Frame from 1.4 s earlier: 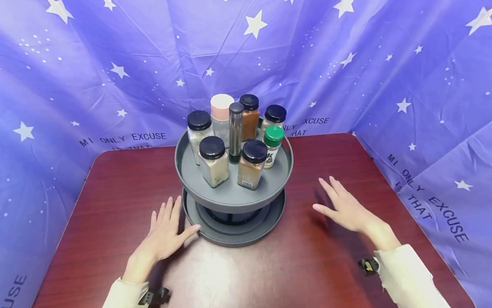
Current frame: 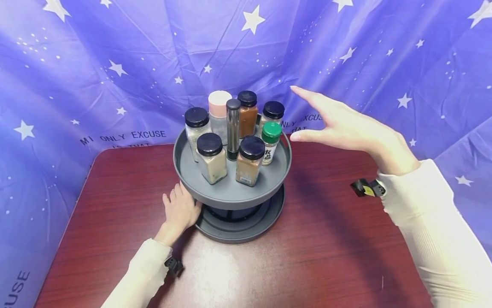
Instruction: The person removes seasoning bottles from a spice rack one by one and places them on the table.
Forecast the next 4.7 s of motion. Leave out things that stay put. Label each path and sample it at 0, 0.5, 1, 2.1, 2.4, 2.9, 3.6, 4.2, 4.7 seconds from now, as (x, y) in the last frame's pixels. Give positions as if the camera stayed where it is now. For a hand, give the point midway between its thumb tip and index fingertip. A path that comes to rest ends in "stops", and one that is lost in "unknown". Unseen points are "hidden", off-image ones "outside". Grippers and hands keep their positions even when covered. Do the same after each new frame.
black-capped jar of beige seasoning: (270, 117) (270, 117) (270, 117) (270, 117) (271, 112) (284, 98) (308, 92) (315, 114) (317, 129)
right hand: (299, 111) (284, 100) (277, 116) (272, 117) (274, 111) (288, 90) (313, 83) (321, 106) (322, 122)

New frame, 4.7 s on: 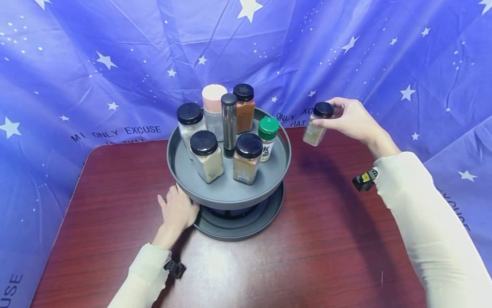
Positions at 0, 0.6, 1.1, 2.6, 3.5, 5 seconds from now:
black-capped jar of beige seasoning: (317, 124) (316, 141) (313, 150) (311, 161) stops
right hand: (323, 116) (323, 134) (318, 143) (316, 153) (318, 116) (272, 133)

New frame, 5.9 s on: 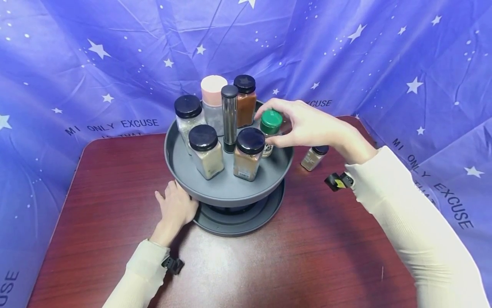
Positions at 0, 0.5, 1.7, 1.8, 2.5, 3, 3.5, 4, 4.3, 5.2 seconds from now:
green-capped seasoning bottle: (270, 133) (270, 133) (296, 103) (299, 100) (335, 84) (343, 94) (348, 104) (349, 109) (350, 116) (342, 137)
right hand: (268, 130) (271, 131) (299, 99) (303, 96) (343, 78) (348, 88) (354, 98) (353, 103) (355, 111) (348, 132)

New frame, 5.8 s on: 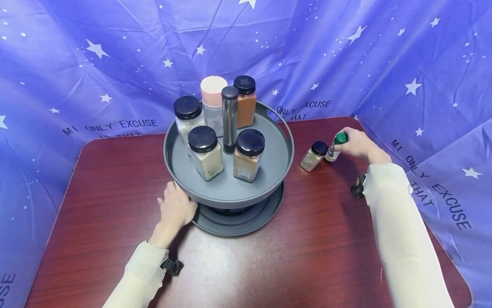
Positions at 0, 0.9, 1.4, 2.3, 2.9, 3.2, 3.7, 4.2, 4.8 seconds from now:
right hand: (344, 143) (342, 147) (340, 145) (357, 130) (357, 114) (359, 105) (356, 90) (346, 82) (321, 89)

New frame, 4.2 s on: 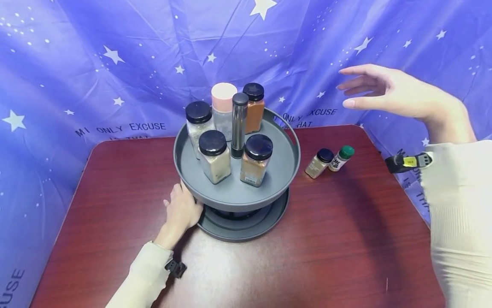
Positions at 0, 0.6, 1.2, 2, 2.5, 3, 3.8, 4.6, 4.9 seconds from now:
black-capped jar of brown seasoning: (255, 161) (255, 161) (255, 161) (255, 161) (255, 161) (255, 161) (256, 161) (300, 135) (315, 136)
right hand: (352, 90) (328, 97) (296, 116) (270, 146) (263, 153) (261, 157) (259, 163) (302, 136) (318, 136)

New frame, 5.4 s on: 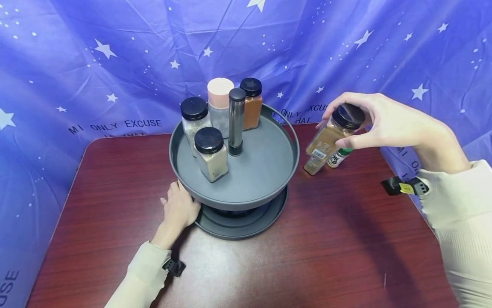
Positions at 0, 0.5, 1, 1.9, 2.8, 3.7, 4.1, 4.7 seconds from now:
black-capped jar of brown seasoning: (334, 134) (339, 144) (341, 150) (332, 163) (326, 175) (321, 181) stops
right hand: (338, 133) (343, 145) (344, 150) (335, 164) (331, 178) (327, 184) stops

